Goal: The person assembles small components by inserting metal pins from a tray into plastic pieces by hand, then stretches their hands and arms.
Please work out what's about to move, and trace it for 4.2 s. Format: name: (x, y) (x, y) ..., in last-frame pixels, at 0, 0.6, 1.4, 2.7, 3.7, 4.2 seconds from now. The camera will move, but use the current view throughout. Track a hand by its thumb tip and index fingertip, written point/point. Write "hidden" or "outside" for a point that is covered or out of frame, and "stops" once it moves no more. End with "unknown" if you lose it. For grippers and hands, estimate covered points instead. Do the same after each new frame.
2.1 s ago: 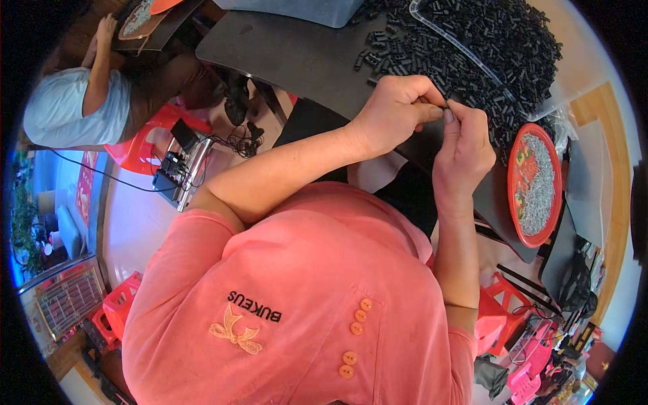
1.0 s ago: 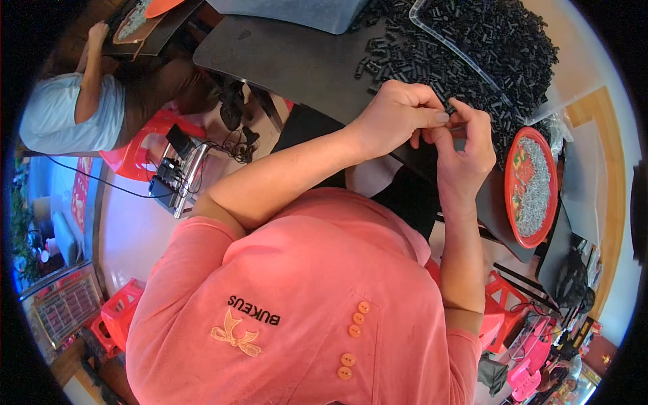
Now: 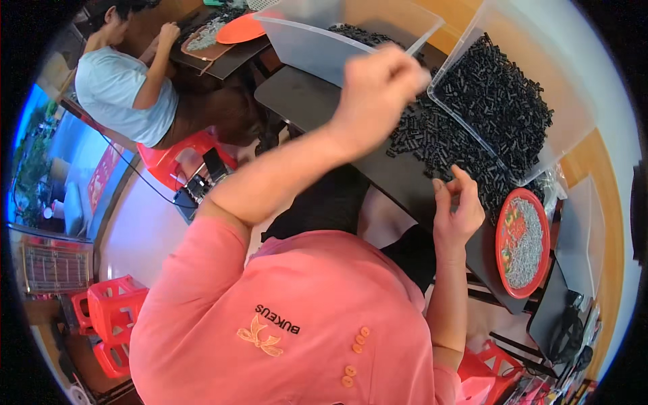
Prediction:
left hand: (421, 78)/(417, 83) (429, 131)/(436, 130) (469, 158)/(475, 180) (471, 121)/(494, 144) (451, 144)/(486, 125) (458, 96)/(486, 121)
right hand: (437, 183)/(454, 169) (443, 180)/(447, 176) (399, 220)/(412, 204) (388, 191)/(395, 187) (392, 185)/(398, 179) (391, 185)/(398, 178)

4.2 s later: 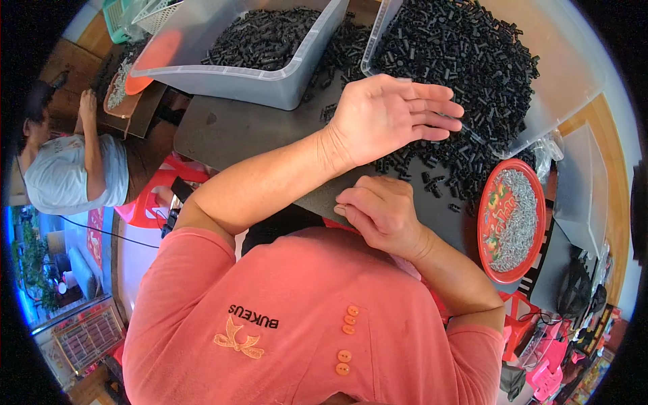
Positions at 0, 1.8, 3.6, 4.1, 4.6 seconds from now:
left hand: (404, 77)/(452, 97) (386, 54)/(442, 85) (402, 129)/(440, 84) (402, 131)/(440, 86) (408, 125)/(441, 87)
right hand: (342, 207)/(347, 200) (377, 180)/(382, 171) stops

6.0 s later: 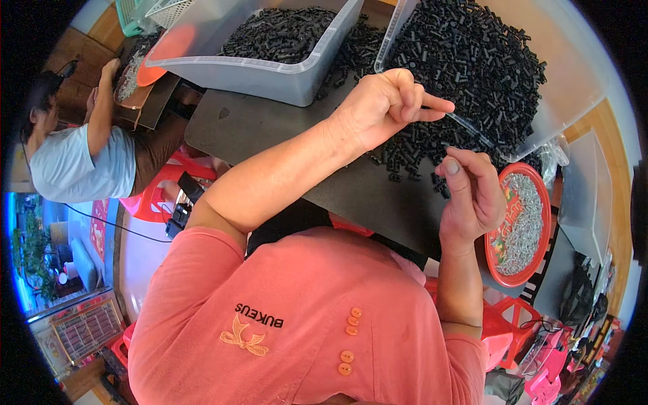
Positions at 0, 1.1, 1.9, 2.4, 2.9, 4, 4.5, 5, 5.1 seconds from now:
right hand: (448, 160)/(451, 151) (439, 160)/(444, 151) (435, 159)/(440, 152) stops

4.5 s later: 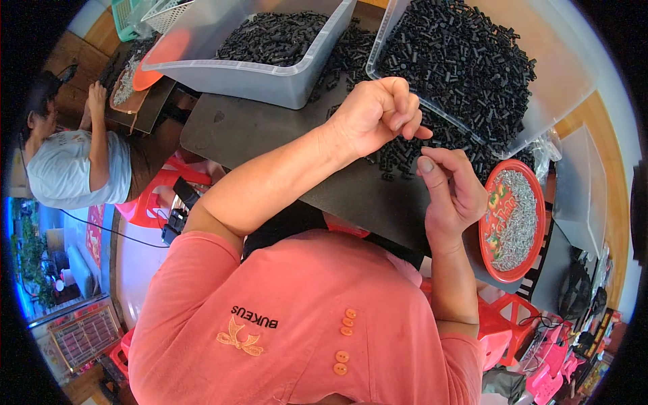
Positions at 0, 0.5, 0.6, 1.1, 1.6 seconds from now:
right hand: (421, 159)/(428, 153) (422, 158)/(428, 154) (426, 160)/(430, 151) (432, 157)/(434, 148) (442, 156)/(443, 148)

